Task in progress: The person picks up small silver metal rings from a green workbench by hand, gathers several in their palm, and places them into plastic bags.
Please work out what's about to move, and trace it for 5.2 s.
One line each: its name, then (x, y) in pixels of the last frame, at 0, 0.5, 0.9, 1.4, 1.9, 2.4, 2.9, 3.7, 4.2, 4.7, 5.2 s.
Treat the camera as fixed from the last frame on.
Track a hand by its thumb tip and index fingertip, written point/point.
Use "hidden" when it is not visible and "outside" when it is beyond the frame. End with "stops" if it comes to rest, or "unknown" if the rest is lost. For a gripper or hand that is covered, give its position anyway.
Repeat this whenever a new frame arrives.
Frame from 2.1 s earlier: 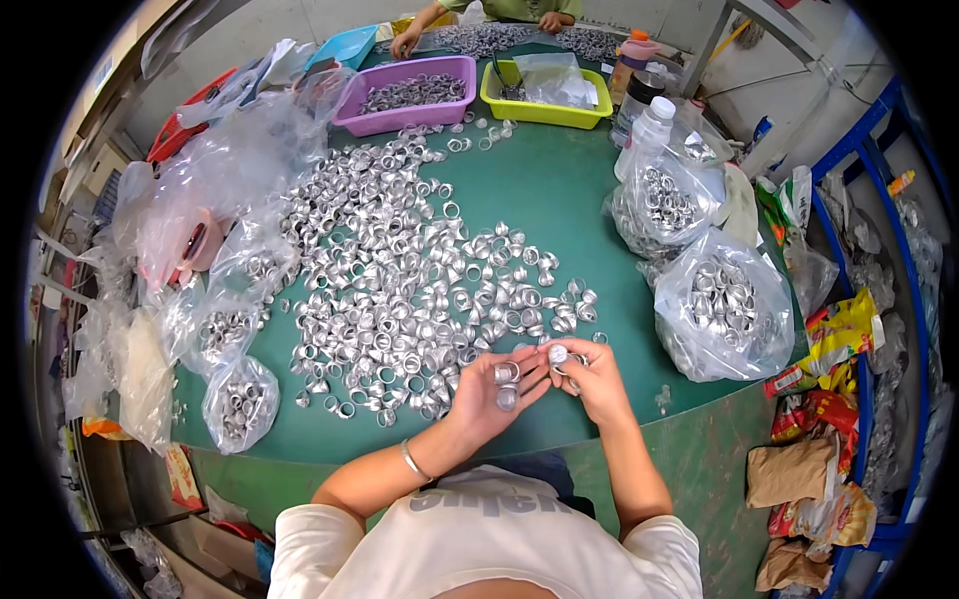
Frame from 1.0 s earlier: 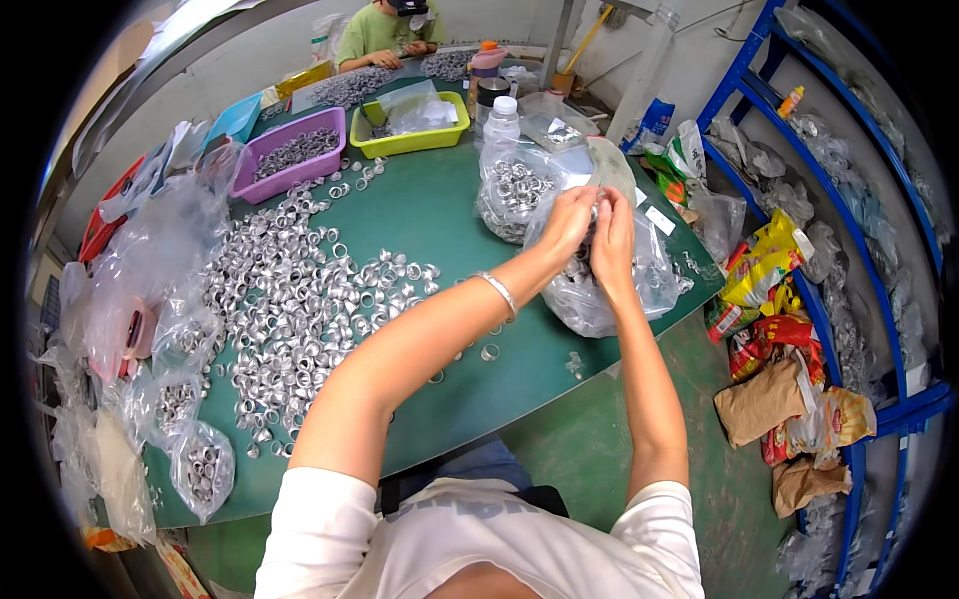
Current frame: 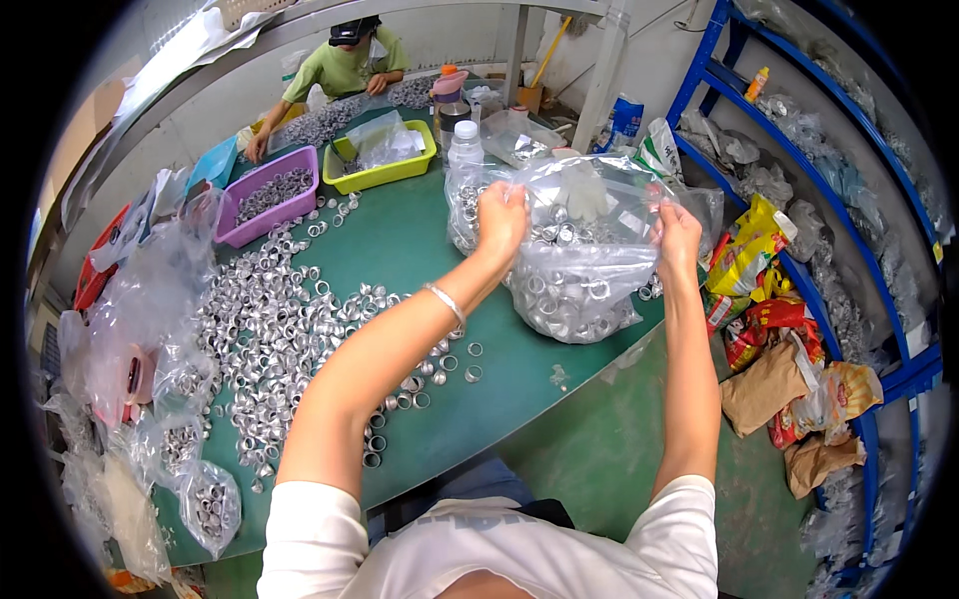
large clear plastic bag of rings: (581, 258) (577, 245) (573, 248) (564, 274) (568, 271) stops
silver ring: hidden hidden hidden hidden hidden hidden hidden (457, 350) (451, 371) (426, 439) hidden
left hand: (523, 185)/(522, 195) (517, 155)/(520, 168) (537, 198)/(512, 166) (513, 263)/(537, 212) (527, 255)/(551, 236) (444, 297)/(455, 278) (391, 439)/(381, 406) (395, 377)/(393, 367) (398, 387)/(414, 372) (410, 435)/(418, 423) (352, 469)/(337, 452)
right hand: (663, 199)/(651, 207) (664, 185)/(653, 195) (633, 221)/(666, 184) (592, 308)/(604, 253) (595, 300)/(602, 238) (501, 386)/(494, 366) (442, 361)/(429, 348) (465, 354)/(464, 324) (457, 376)/(450, 352) (419, 434)/(407, 421) (397, 435)/(404, 427)

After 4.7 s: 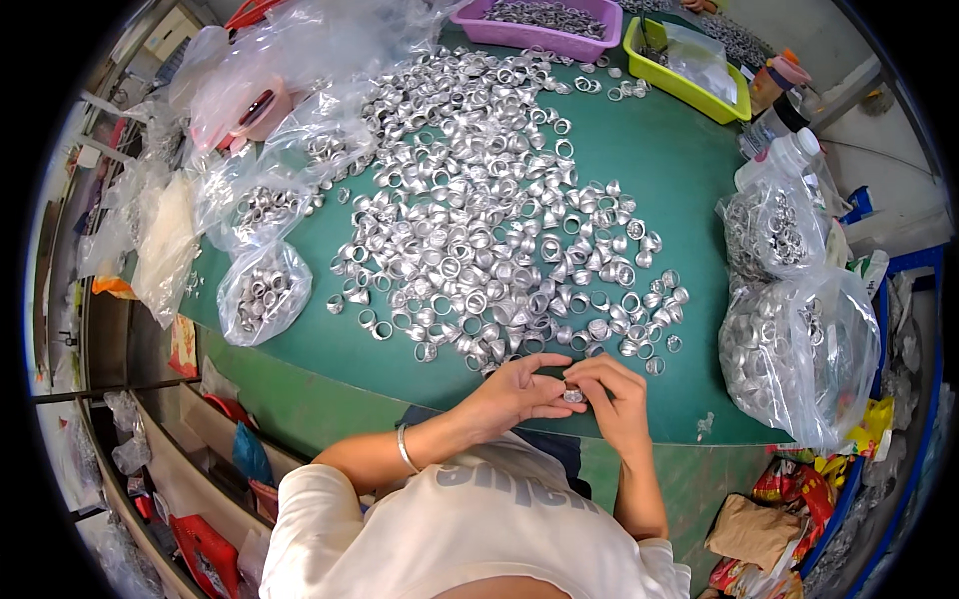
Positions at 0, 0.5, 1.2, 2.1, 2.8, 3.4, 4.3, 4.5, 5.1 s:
handful of silver rings: hidden hidden (582, 377) (583, 378) (543, 382) (503, 365) (528, 381) (516, 383) (508, 363)
handful of silver rings: hidden hidden hidden hidden (440, 385) (427, 377) (409, 365) (410, 362) (414, 353)
left hand: (564, 382)/(569, 365) (461, 355)/(461, 329) (494, 364)/(510, 343) (483, 371)/(477, 343) (434, 383)/(449, 370) (458, 340)/(460, 326) (417, 343)/(422, 332) (435, 358)/(437, 333) (429, 363)/(423, 338)
right hand: (571, 386)/(571, 366) (543, 363)/(553, 360) (600, 373)/(592, 378) (586, 355)/(574, 365) (539, 383)/(532, 350) (495, 356)/(501, 352) (526, 378)/(522, 346) (520, 371)/(514, 344) (484, 351)/(489, 340)

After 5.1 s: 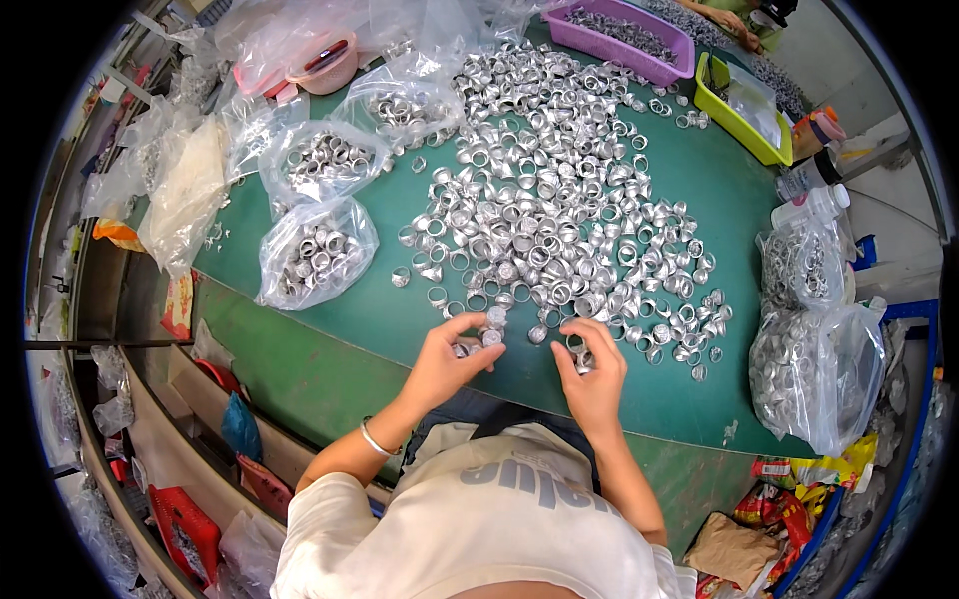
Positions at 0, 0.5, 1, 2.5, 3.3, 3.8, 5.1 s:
handful of silver rings: (581, 356) (582, 341) (582, 327) hidden hidden hidden hidden
handful of silver rings: (482, 338) (471, 300) (479, 325) hidden hidden hidden hidden
left hand: (498, 350)/(493, 324) (485, 308)/(476, 277) (488, 298)/(499, 287) (818, 326)/(830, 315) (514, 339)/(524, 315) (518, 335)/(525, 302) (525, 287)/(533, 272)
right hand: (557, 343)/(566, 332) (561, 338)/(553, 320) (572, 327)/(572, 317) (836, 388)/(845, 378) (617, 327)/(622, 307) (551, 309)/(554, 293) (565, 286)/(566, 273)

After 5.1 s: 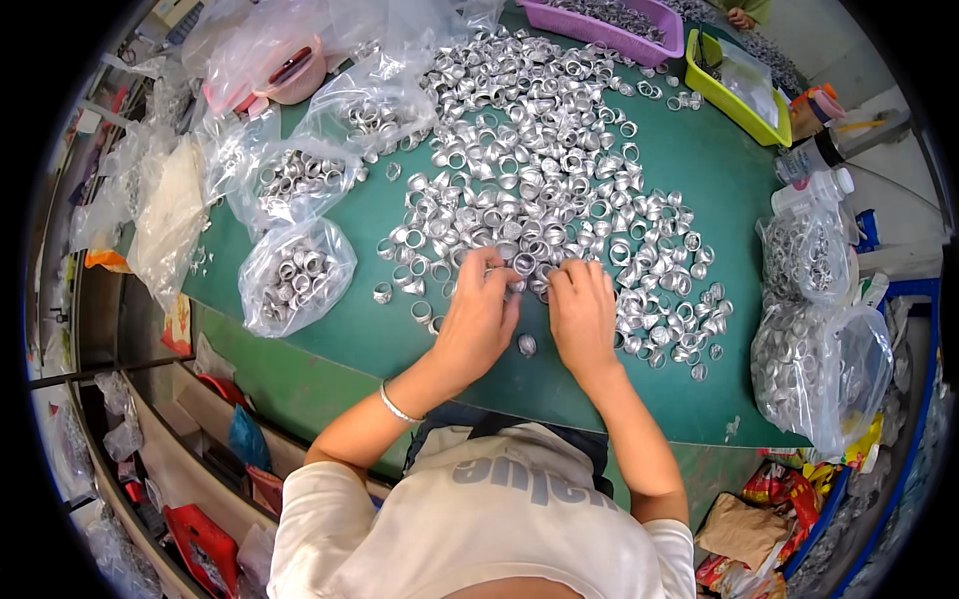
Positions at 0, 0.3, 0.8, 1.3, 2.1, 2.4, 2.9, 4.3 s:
handful of silver rings: hidden (610, 294) (589, 345) (533, 355) hidden hidden (513, 192) (539, 240)
left hand: (511, 296)/(518, 281) (538, 306)/(542, 281) (580, 375)/(606, 313) (551, 364)/(554, 324) (519, 205)/(531, 182) (514, 197)/(517, 181) (521, 193)/(524, 188) (541, 244)/(564, 228)
right hand: (554, 291)/(553, 278) (617, 294)/(608, 280) (593, 340)/(574, 322) (568, 377)/(543, 364) (633, 236)/(638, 215) (614, 229)/(627, 216) (653, 229)/(646, 212) (640, 218)/(647, 210)

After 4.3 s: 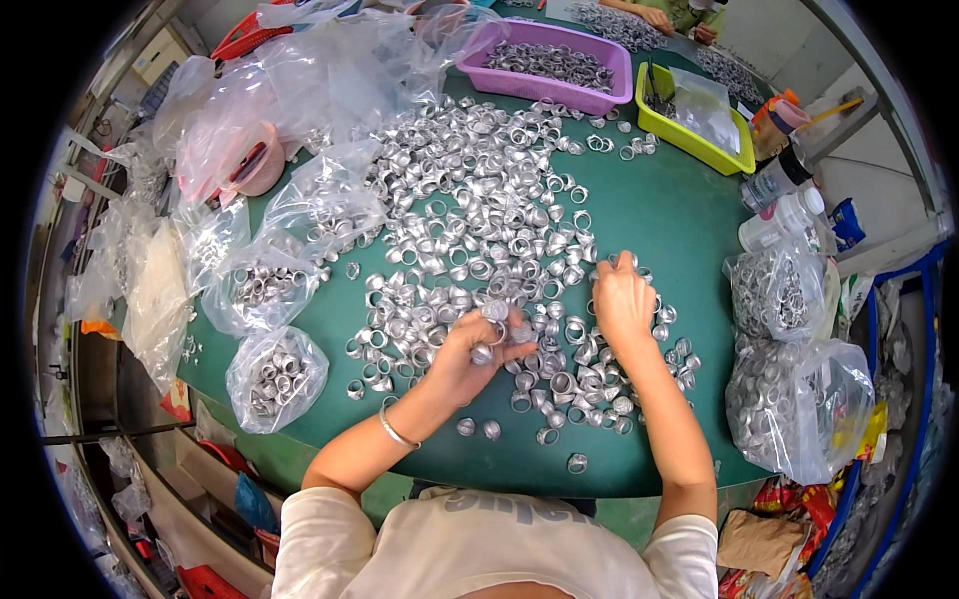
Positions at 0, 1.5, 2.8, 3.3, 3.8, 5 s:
handful of silver rings: (491, 332) (529, 370) (827, 402) (803, 416) hidden hidden
handful of silver rings: hidden (593, 331) (832, 406) (808, 416) hidden hidden
left hand: (493, 336)/(515, 317) (541, 327)/(555, 317) (836, 361)/(849, 364) (812, 412)/(832, 371) (840, 332)/(837, 341) (528, 337)/(537, 322)
right hand: (600, 282)/(607, 272) (588, 337)/(577, 317) (853, 418)/(855, 389) (829, 417)/(834, 403) (850, 375)/(841, 355) (550, 388)/(560, 345)

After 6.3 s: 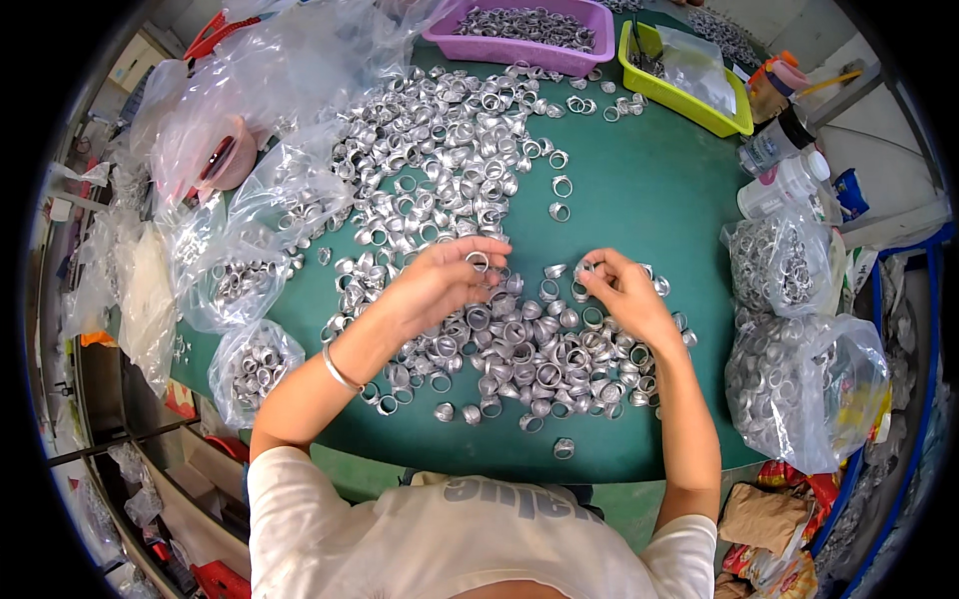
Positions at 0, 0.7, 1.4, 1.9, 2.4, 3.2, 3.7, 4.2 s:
few silver rings: (586, 271) (586, 332) (635, 331) (666, 331) hidden hidden (699, 369) (681, 387)
left hand: (481, 279)/(507, 249) (532, 319)/(552, 318) (560, 281)/(576, 246) (554, 286)/(566, 259) (588, 297)/(600, 272) (574, 274)/(569, 261) (574, 283)/(589, 269) (581, 356)/(610, 340)
right hand: (579, 276)/(585, 271) (602, 319)/(579, 331) (629, 291)/(642, 289) (679, 318)/(669, 332) (658, 293)/(665, 278) (697, 342)/(699, 342) (692, 361)/(699, 351) (676, 384)/(672, 382)

